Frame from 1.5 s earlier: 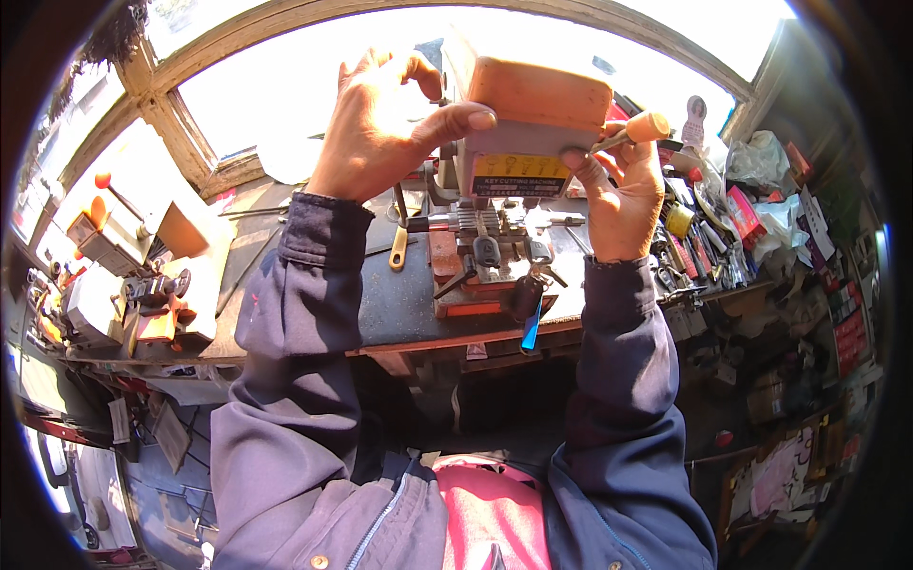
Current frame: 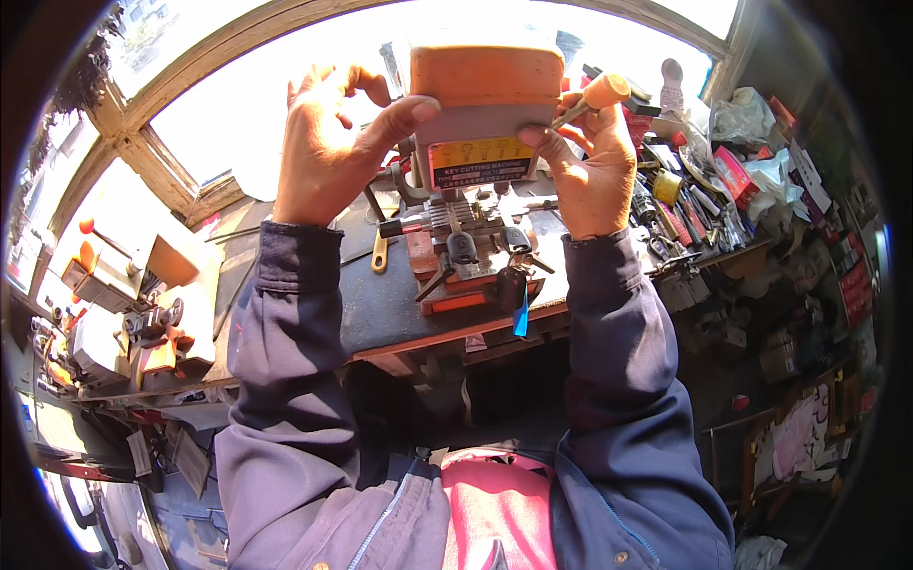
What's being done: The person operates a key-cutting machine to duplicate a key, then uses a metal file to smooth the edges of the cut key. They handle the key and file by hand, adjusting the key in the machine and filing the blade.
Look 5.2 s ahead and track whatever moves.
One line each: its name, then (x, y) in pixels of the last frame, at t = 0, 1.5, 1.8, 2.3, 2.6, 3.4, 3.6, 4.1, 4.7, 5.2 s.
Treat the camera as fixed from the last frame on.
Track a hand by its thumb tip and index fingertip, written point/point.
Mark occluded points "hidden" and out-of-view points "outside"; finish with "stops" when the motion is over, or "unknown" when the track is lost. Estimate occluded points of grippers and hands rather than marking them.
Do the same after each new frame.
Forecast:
long dark machine lever with orange knob: (371, 198) (369, 210) (368, 209) (325, 145) (341, 138) stops
short metal machine lever with orange knob: (605, 91) (606, 91) (601, 80) (553, 27) stops
left hand: (446, 118)/(375, 105) (440, 113)/(378, 105) (442, 114)/(381, 107) (290, 56)/(347, 75) (303, 65)/(387, 67) (330, 130)/(358, 114) (380, 223)/(368, 202) (410, 209)/(419, 212) (428, 222)/(406, 219) (416, 310)/(390, 273)
right hand: (518, 129)/(558, 98) (519, 128)/(559, 98) (518, 131)/(560, 87) (527, 136)/(557, 69) (536, 133)/(562, 70) (541, 146)/(574, 101) (500, 245)/(515, 204) (473, 273)/(474, 234) (479, 267)/(481, 233) (456, 251)/(457, 224)

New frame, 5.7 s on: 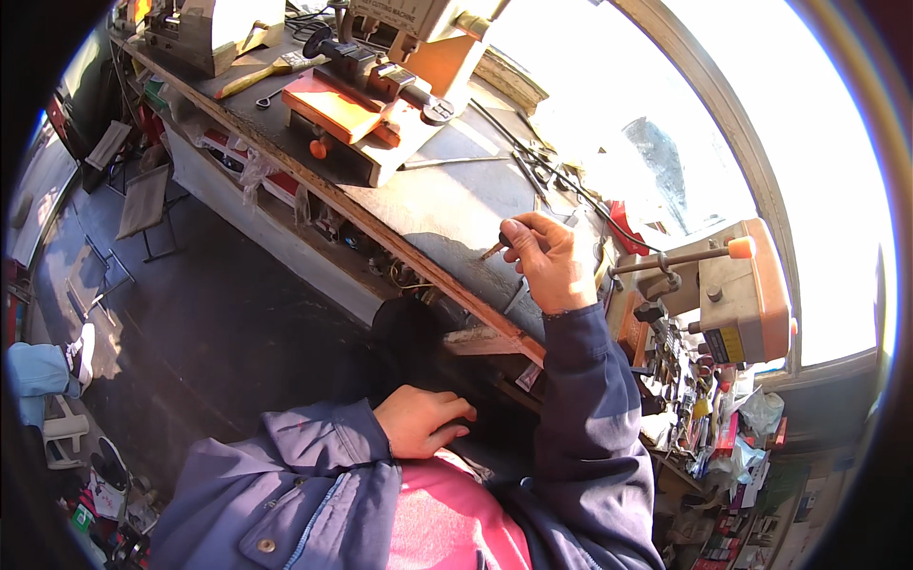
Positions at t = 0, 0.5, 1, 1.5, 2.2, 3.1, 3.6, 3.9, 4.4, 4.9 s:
key with black head: (498, 245) (499, 256) (433, 368) (446, 387) (447, 413) hidden hidden hidden hidden hidden
left hand: (462, 434)/(469, 419) (436, 374)/(447, 362) (423, 344)/(453, 351) (454, 370)/(464, 389) (468, 397)/(472, 404) (470, 404)/(474, 403) (473, 404)/(474, 402) (478, 407)/(477, 404) (482, 386)/(482, 408) (432, 364)/(442, 376)
right hand: (509, 222)/(506, 228) (509, 251)/(508, 247) (439, 396)/(450, 362) (588, 427)/(636, 403) (600, 416)/(619, 406) (624, 424)/(617, 397) (621, 419)/(615, 397) (616, 420)/(613, 398) (509, 411)/(501, 387) (527, 372)/(526, 355)

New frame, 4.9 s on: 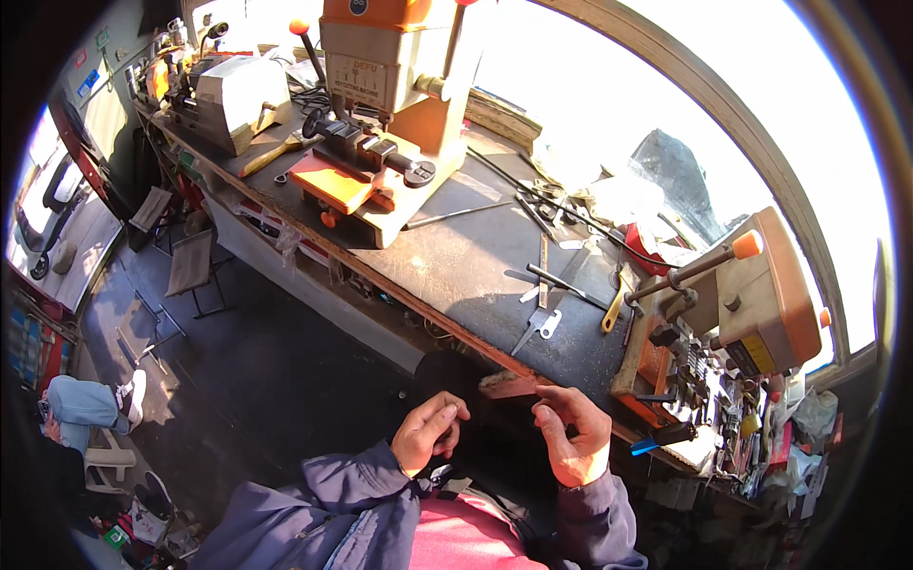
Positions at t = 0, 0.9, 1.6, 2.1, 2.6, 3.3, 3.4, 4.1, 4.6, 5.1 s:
key with black head: hidden hidden hidden hidden (448, 394) (470, 370) (474, 359) (485, 338) (482, 351) (489, 340)
flat file with brown handle: (544, 269) (544, 269) (495, 264) (557, 292) (585, 293) (604, 321) (603, 333) (541, 301) (521, 296) (530, 283)
left hand: (454, 407)/(466, 419) (440, 395)/(450, 396) (427, 393)/(435, 396) (443, 394)/(451, 396) (449, 400)/(455, 404) (466, 378)/(476, 377) (471, 370)/(481, 368) (483, 350)/(499, 365) stops
right hand: (544, 410)/(543, 393) (545, 306)/(557, 300) (509, 298)/(518, 292) (531, 319)/(537, 312) (557, 310)/(560, 308) (570, 334)/(570, 322) (568, 345)/(566, 334) (513, 325)/(510, 317) (499, 323)/(498, 323) (507, 311)/(509, 304)

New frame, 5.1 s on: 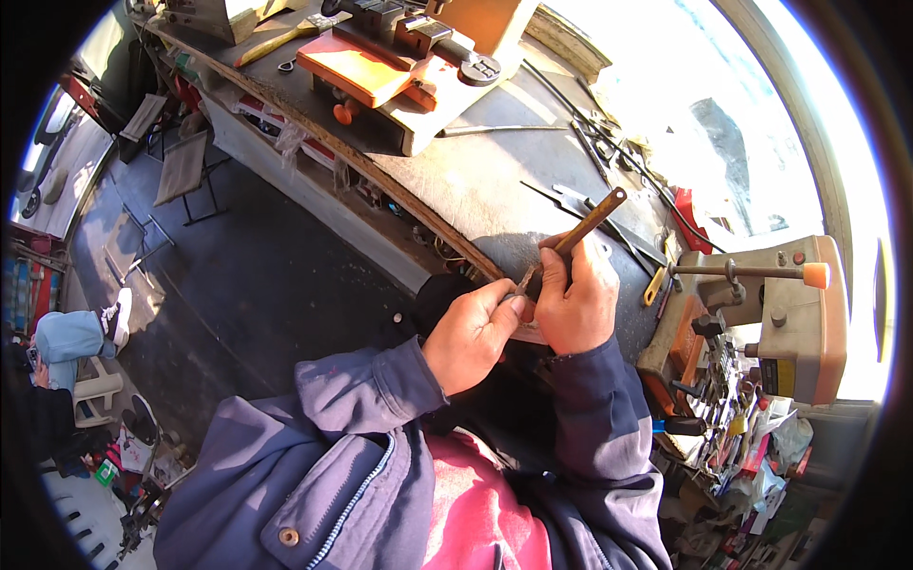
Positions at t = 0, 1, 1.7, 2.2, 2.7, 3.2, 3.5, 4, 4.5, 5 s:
key with black head: (522, 285) (509, 280) (508, 281) (512, 287) (513, 297) (519, 286) (522, 281) (520, 279) (518, 280) (498, 301)
flat file with brown handle: (583, 229) (553, 225) (572, 244) (575, 245) (576, 245) (596, 240) (598, 239) (584, 232) (586, 225) (591, 257)
left hand: (523, 296)/(525, 317) (502, 285)/(509, 309) (505, 291)/(512, 313) (515, 300)/(522, 314) (520, 303)/(525, 319) (518, 300)/(525, 324) (516, 297)/(525, 323) (517, 292)/(523, 318) (515, 293)/(520, 315) (499, 318)/(502, 329)
right hand: (547, 254)/(552, 246) (522, 248)/(524, 240) (529, 261)/(530, 255) (537, 271)/(532, 267) (533, 279)/(533, 276) (546, 260)/(542, 254) (546, 255)/(538, 250) (540, 252)/(535, 247) (545, 242)/(539, 238) (547, 283)/(534, 280)

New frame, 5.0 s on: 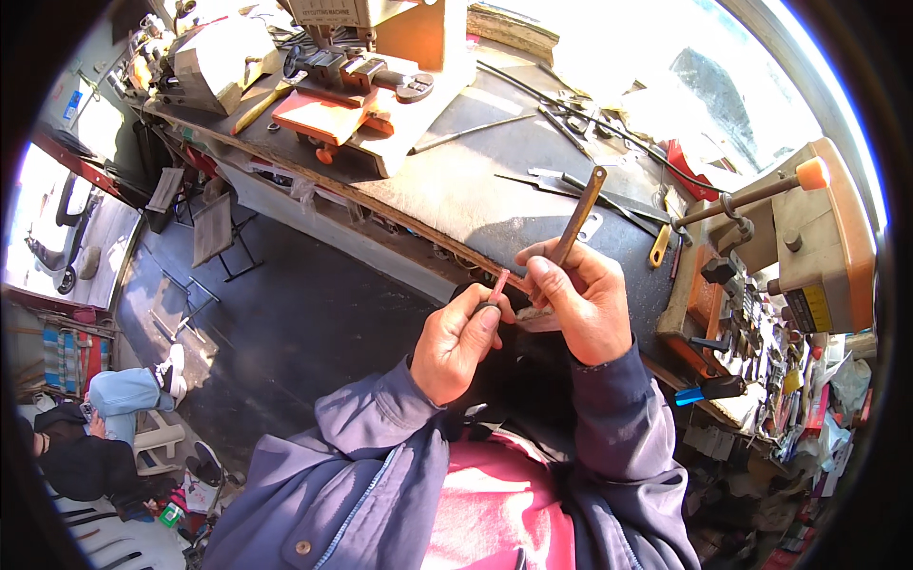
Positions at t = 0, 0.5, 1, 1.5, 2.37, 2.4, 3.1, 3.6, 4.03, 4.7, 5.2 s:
key with black head: (495, 291) (491, 326) (496, 329) (502, 328) (519, 278) (521, 277) (528, 287) (532, 278) (532, 278) (529, 282) (531, 274)
flat file with brown handle: (573, 228) (545, 273) (555, 282) (576, 295) (625, 268) (620, 261) (566, 222) (600, 224) (589, 229) (583, 225) (596, 214)
left hand: (495, 306)/(506, 318) (494, 342)/(495, 353) (495, 345)/(496, 344) (495, 332)/(511, 333) (515, 289)/(525, 296) (516, 288)/(527, 298) (536, 295)/(538, 302) (532, 286)/(547, 309) (528, 286)/(543, 311) stops
right hand: (534, 263)/(524, 263) (515, 302)/(505, 310) (530, 314)/(518, 322) (559, 316)/(527, 329) (573, 279)/(570, 269) (569, 274)/(566, 264) (544, 259)/(544, 253) (553, 245)/(552, 243) stops

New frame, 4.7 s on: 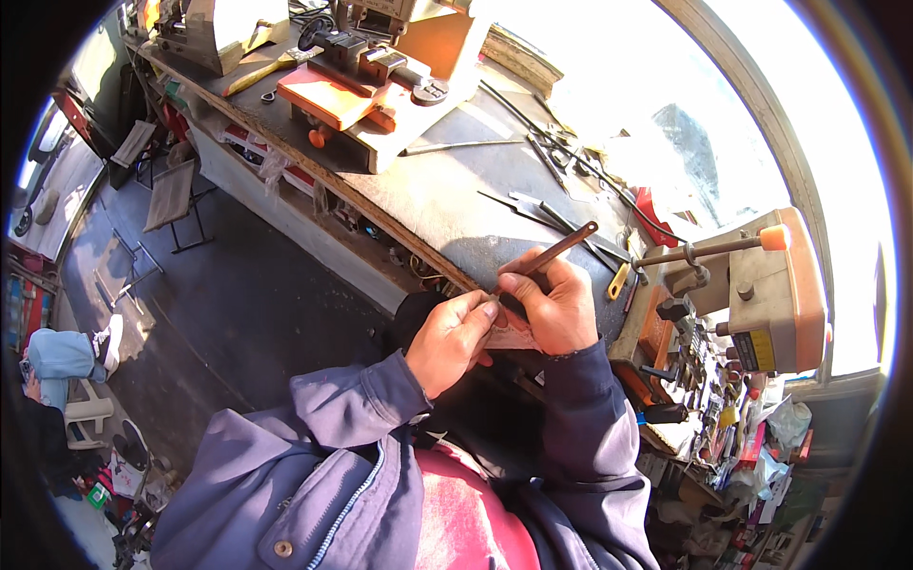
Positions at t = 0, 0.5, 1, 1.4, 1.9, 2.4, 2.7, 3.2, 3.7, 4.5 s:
key with black head: (494, 298) (496, 290) (491, 291) (484, 287) (490, 292) (489, 291) (489, 289) (473, 324) (482, 343) (500, 390)
flat file with brown handle: (552, 252) (565, 244) (546, 239) (516, 233) (560, 243) (545, 238) (540, 235) (531, 293) (528, 294) (483, 186)
left hand: (494, 304)/(503, 325) (492, 305)/(499, 326) (486, 303)/(492, 325) (477, 296)/(482, 320) (485, 305)/(491, 329) (485, 304)/(490, 326) (484, 303)/(490, 324) (477, 330)/(493, 323) (474, 351)/(477, 355) (507, 232)/(515, 212)
right hand: (512, 267)/(511, 265) (517, 262)/(516, 261) (510, 263)/(516, 260) (507, 255)/(518, 251) (520, 260)/(524, 253) (521, 256)/(525, 250) (520, 254)/(524, 247) (505, 325)/(505, 312) (507, 331)/(506, 329) (509, 367)/(510, 369)

